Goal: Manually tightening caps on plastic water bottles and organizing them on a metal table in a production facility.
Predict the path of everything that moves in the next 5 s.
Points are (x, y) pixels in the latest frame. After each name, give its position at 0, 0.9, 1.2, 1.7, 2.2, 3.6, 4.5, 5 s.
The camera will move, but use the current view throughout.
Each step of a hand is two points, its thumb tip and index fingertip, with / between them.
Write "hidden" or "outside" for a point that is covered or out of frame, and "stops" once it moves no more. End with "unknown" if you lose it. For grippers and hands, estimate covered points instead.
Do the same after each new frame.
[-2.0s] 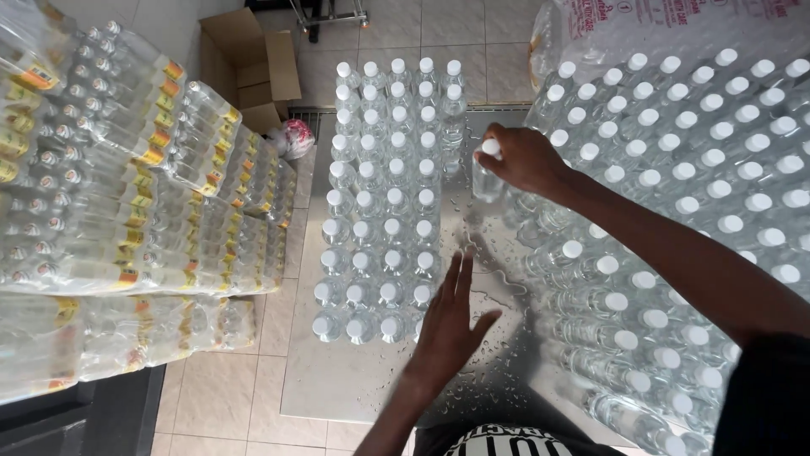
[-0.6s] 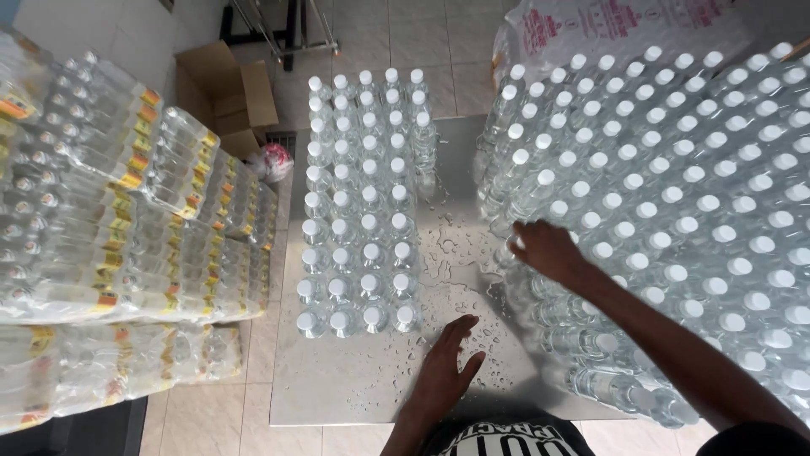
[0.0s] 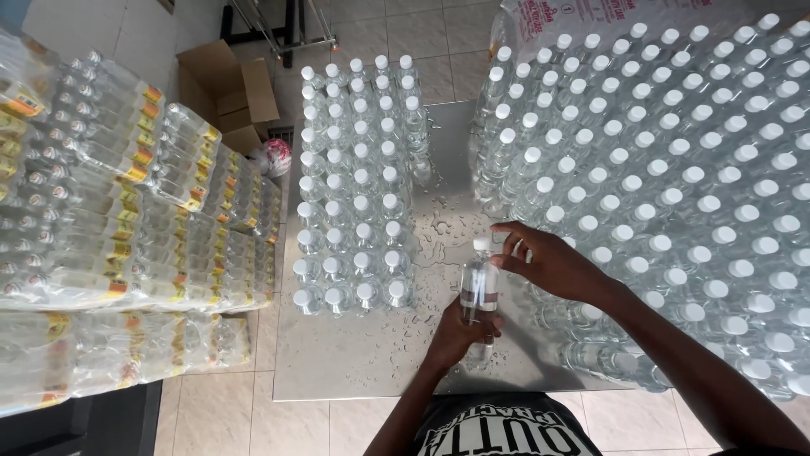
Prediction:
clear water bottle with white cap: (478, 289) (479, 306) (484, 328) (497, 314) (492, 325) (480, 389) (480, 311) (453, 195)
left hand: (495, 327)/(488, 306) (498, 344)/(482, 310) (495, 363)/(488, 327) (475, 333)/(474, 293) (485, 351)/(477, 307) (452, 418)/(506, 416) (462, 337)/(461, 298) (473, 254)/(422, 200)
right hand: (499, 262)/(492, 230) (510, 273)/(501, 252) (520, 300)/(514, 284) (523, 280)/(566, 305) (533, 317)/(537, 300) (531, 409)/(525, 353) (508, 278)/(527, 299) (451, 168)/(454, 162)

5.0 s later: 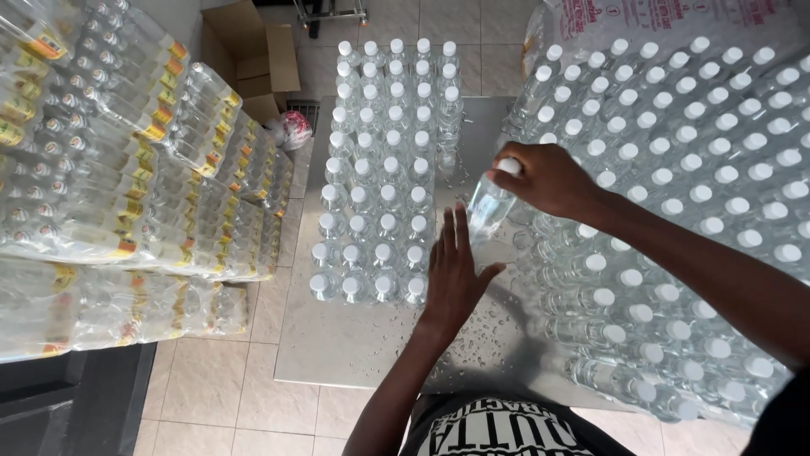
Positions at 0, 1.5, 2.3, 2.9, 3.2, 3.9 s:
clear water bottle with white cap: (490, 203) (449, 139) stops
clear water bottle with white cap: hidden (503, 238) (487, 300) (497, 306) (508, 321) (488, 380)
left hand: (504, 266)/(459, 204) (506, 329)/(476, 276) (504, 317)/(493, 303) (510, 334)/(501, 309) (521, 366)/(514, 309) (463, 402)/(505, 388)
right hand: (494, 175)/(496, 168) (507, 227)/(512, 212) (584, 307)/(577, 288) (557, 302)/(547, 287) (550, 289)/(540, 266) (548, 372)/(526, 369)

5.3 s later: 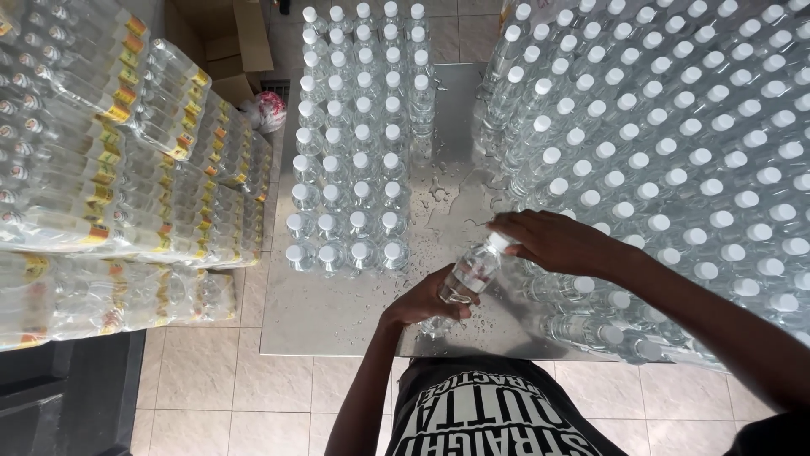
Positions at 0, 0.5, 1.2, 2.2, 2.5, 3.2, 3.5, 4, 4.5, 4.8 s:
clear water bottle with white cap: (468, 279) (471, 310) (453, 362) (460, 170) (426, 135) stops
clear water bottle with white cap: hidden hidden hidden hidden hidden hidden (502, 158) (476, 253) (457, 267) (457, 267)
left hand: (469, 316)/(480, 278) (456, 345)/(482, 306) (418, 361)/(484, 372) (481, 232)/(434, 176) (469, 297)/(444, 258) (466, 310)/(450, 276) (479, 322)/(472, 286) (493, 294)/(475, 246) (476, 271)/(467, 267) (478, 268)/(466, 266)
right hand: (506, 250)/(494, 229) (514, 292)/(530, 290) (503, 371)/(504, 343) (456, 152)/(461, 144) (423, 121)/(431, 111) (523, 117)/(544, 108) (504, 147)/(512, 132) (489, 230)/(479, 210) (558, 233)/(548, 215) (548, 239)/(539, 226)

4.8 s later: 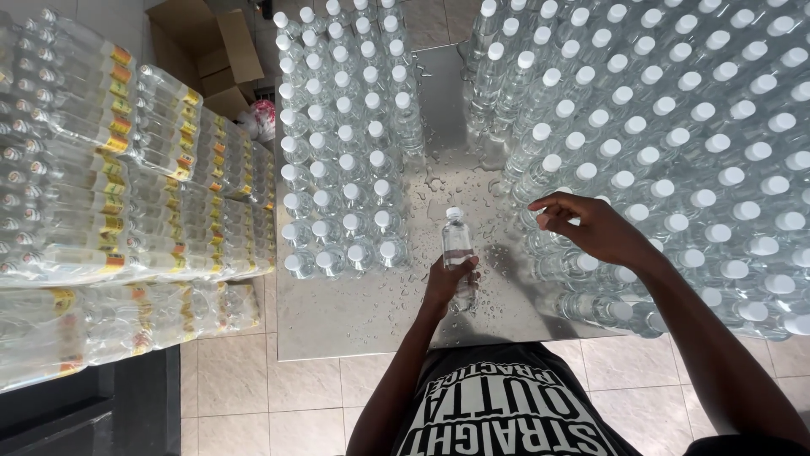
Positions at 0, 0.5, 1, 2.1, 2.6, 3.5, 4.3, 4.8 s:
clear water bottle with white cap: (458, 257) (459, 255) (470, 259) (481, 283) (476, 289) (474, 270) (463, 188) (415, 156)
left hand: (478, 256)/(468, 255) (481, 260)/(469, 255) (488, 292)/(475, 257) (480, 317)/(477, 267) (476, 322)/(473, 273) (482, 303)/(463, 261) (465, 221)/(436, 182) (463, 283)/(466, 252)
right hand: (543, 221)/(533, 209) (526, 223)/(515, 217) (514, 230)/(501, 202) (524, 274)/(522, 242) (509, 251)/(536, 276) (495, 214)/(525, 244) (476, 154)/(478, 162) (410, 139)/(414, 131)

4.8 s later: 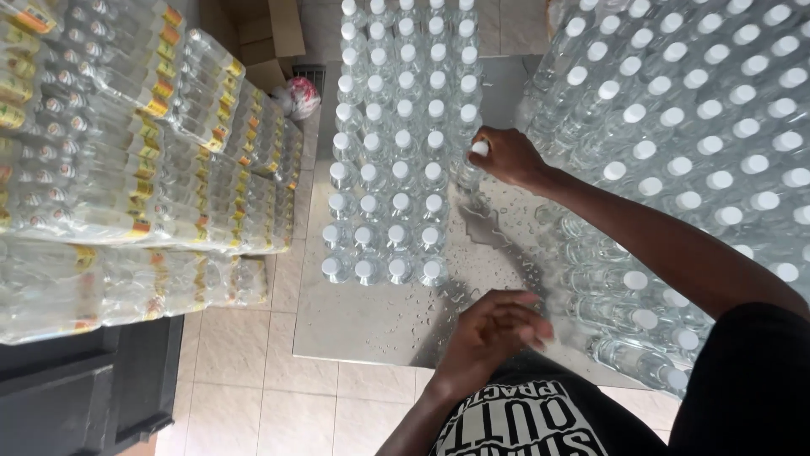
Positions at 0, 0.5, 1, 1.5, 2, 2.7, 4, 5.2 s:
clear water bottle with white cap: hidden hidden hidden (548, 207) (519, 296) (521, 285) (510, 353) (524, 353)
left hand: (527, 333)/(533, 299) outside outside (498, 358)/(498, 327) (532, 325)/(525, 284) (543, 293)/(527, 279) (518, 390)/(521, 342) (518, 391)/(542, 353)
right hand: (469, 154)/(474, 145) (474, 187)/(491, 145) (573, 168)/(595, 159) (553, 201)/(564, 188) (555, 259)/(551, 222) (727, 296)/(697, 279) (545, 326)/(535, 306) (564, 322)/(566, 304)

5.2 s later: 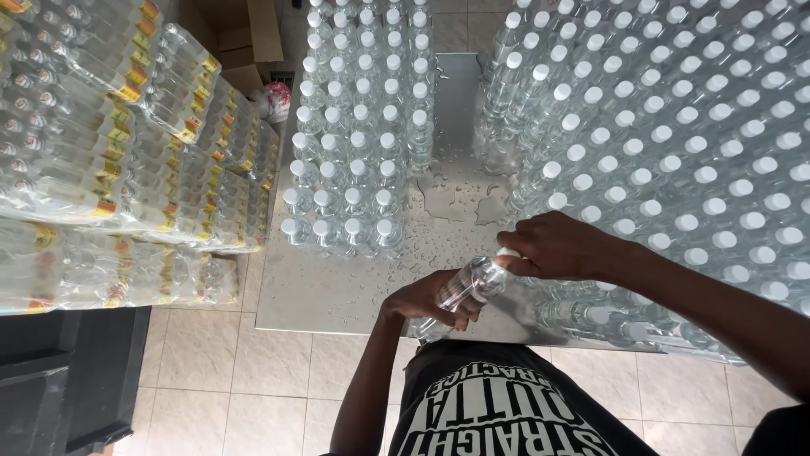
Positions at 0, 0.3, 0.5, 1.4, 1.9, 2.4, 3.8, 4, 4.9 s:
clear water bottle with white cap: (468, 293) (486, 278) (487, 285) (477, 328) (484, 256) (471, 279) (467, 260) (459, 232) (422, 164)
left hand: (462, 324)/(485, 291) (487, 309)/(481, 260) (489, 318)/(487, 271) (444, 342)/(507, 351) (481, 291)/(475, 245) (473, 315)/(474, 269) (456, 287)/(453, 244) (463, 257)/(439, 218) (466, 304)/(448, 268)
right hand: (502, 260)/(506, 249) (535, 252)/(535, 257) (521, 254)/(533, 256) (522, 325)/(514, 282) (524, 234)/(522, 230) (515, 261)/(504, 233) (482, 223)/(506, 247) (472, 198)/(473, 201) (424, 152)/(421, 134)

